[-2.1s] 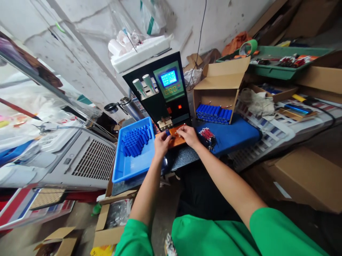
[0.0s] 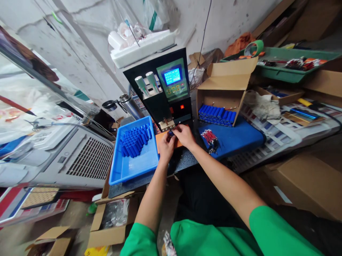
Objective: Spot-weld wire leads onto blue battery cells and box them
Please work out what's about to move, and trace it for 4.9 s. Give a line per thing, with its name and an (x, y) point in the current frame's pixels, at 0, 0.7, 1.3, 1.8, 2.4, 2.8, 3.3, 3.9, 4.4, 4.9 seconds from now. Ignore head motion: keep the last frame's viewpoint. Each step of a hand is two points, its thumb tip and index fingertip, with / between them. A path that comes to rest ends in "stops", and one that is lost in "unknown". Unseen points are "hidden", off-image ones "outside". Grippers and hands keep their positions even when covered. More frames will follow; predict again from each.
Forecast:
thin wire lead with connector: (177, 127) (176, 128) (179, 130) (180, 130) (179, 131) (180, 131) (181, 131) (182, 132) (181, 131) (180, 130)
left hand: (175, 135)/(175, 134) (174, 135)/(174, 132) (174, 135)/(174, 133) (171, 142)/(171, 140) (171, 143)/(172, 145) (175, 141)/(173, 143) (174, 142)/(173, 143) (175, 143)/(176, 133) (175, 135)/(174, 139) (175, 135)/(175, 133)
right hand: (173, 129)/(173, 131) (173, 131)/(174, 132) (176, 133)/(179, 137) (177, 132)/(180, 137) (176, 134)/(179, 137) (174, 140)/(175, 140) (176, 139)/(176, 140) (180, 129)/(181, 132) stops

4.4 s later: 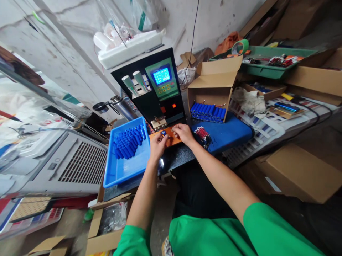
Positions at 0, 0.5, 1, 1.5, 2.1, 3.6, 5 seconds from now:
right hand: (171, 128)/(173, 131) (170, 128)/(173, 131) (166, 128)/(167, 132) (165, 128)/(167, 131) (165, 128)/(167, 131) (168, 132)/(169, 134) (207, 119)/(203, 119)

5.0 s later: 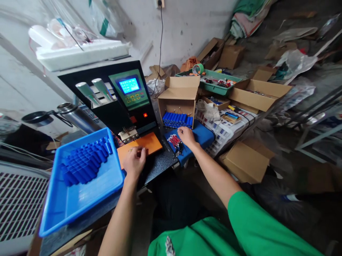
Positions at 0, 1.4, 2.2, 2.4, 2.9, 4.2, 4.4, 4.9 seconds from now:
blue battery cell: hidden hidden hidden hidden hidden (111, 158) (131, 154) (136, 147)
thin wire lead with connector: hidden (179, 127) (154, 147) (150, 150) (141, 157) (148, 146) (149, 145) (150, 142)
left hand: (144, 148)/(142, 149) (144, 148)/(143, 150) (157, 154)/(157, 154) (151, 157)/(153, 157) (143, 161)/(144, 165) (114, 156)/(107, 154) (134, 152)/(129, 149) (144, 148)/(143, 149)
right hand: (179, 130)/(176, 129) (178, 123)/(178, 126) (153, 138)/(153, 142) (149, 142)/(150, 146) (141, 160)/(142, 161) (143, 147)/(144, 149) (144, 146)/(145, 148) (146, 143)/(146, 146)

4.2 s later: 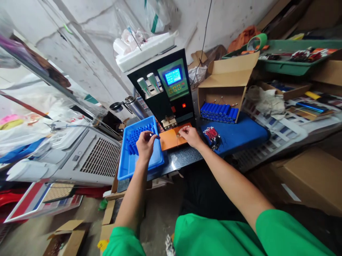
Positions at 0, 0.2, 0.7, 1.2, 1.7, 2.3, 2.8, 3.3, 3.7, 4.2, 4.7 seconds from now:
blue battery cell: (154, 136) (169, 135) (173, 131) (173, 131) (172, 132) (172, 132) (173, 132) stops
thin wire lead with connector: (183, 131) (185, 130) (185, 127) (182, 125) (180, 125) (179, 125) (179, 125) (180, 127) (181, 128) (182, 128) (183, 131)
left hand: (156, 134)/(152, 133) (171, 134)/(167, 131) (179, 132)/(179, 133) (179, 132)/(178, 132) (178, 132)/(177, 132) (177, 132)/(177, 132) (177, 133)/(178, 131) (178, 133)/(178, 131) (171, 136)/(173, 135) (174, 139)/(175, 143) (177, 138)/(177, 142)
right hand: (179, 131)/(179, 133) (180, 130)/(180, 133) (182, 128)/(182, 131) (177, 126)/(177, 129) (175, 127)/(175, 129) (175, 127)/(174, 129) (175, 127)/(175, 129) (177, 130)/(177, 131) (179, 129)/(181, 132) (179, 128)/(181, 131) (175, 137)/(179, 139)

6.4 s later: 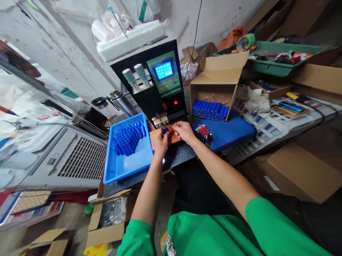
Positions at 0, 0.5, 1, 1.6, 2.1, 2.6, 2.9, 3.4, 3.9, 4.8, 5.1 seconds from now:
right hand: (169, 124)/(174, 129) (163, 125)/(168, 129) (165, 126)/(167, 129) (166, 127)/(168, 129) (166, 127)/(167, 129) (166, 127)/(168, 129) (166, 127)/(168, 129) (165, 127)/(167, 129) (166, 127)/(167, 129) (166, 130)/(168, 130) (171, 133)/(170, 133)

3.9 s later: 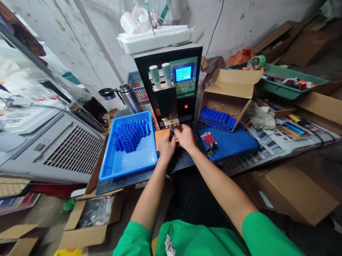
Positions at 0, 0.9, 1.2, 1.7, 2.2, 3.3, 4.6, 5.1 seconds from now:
blue battery cell: (172, 132) (171, 133) (174, 133) (195, 127) (217, 121) (228, 122) hidden hidden
thin wire lead with connector: hidden hidden hidden hidden hidden hidden (224, 124) (195, 138)
left hand: (175, 135)/(175, 131) (175, 134)/(175, 132) (176, 135)/(175, 133) (175, 135)/(175, 131) (178, 134)/(175, 132) (178, 134)/(176, 133) (178, 134)/(176, 134) (193, 144)/(191, 141)
right hand: (174, 128)/(176, 131) (174, 131)/(176, 132) (179, 135)/(178, 135) (177, 131)/(178, 137) (213, 124)/(213, 121) (226, 123)/(227, 119) (225, 118)/(225, 123) (197, 131)/(198, 135)

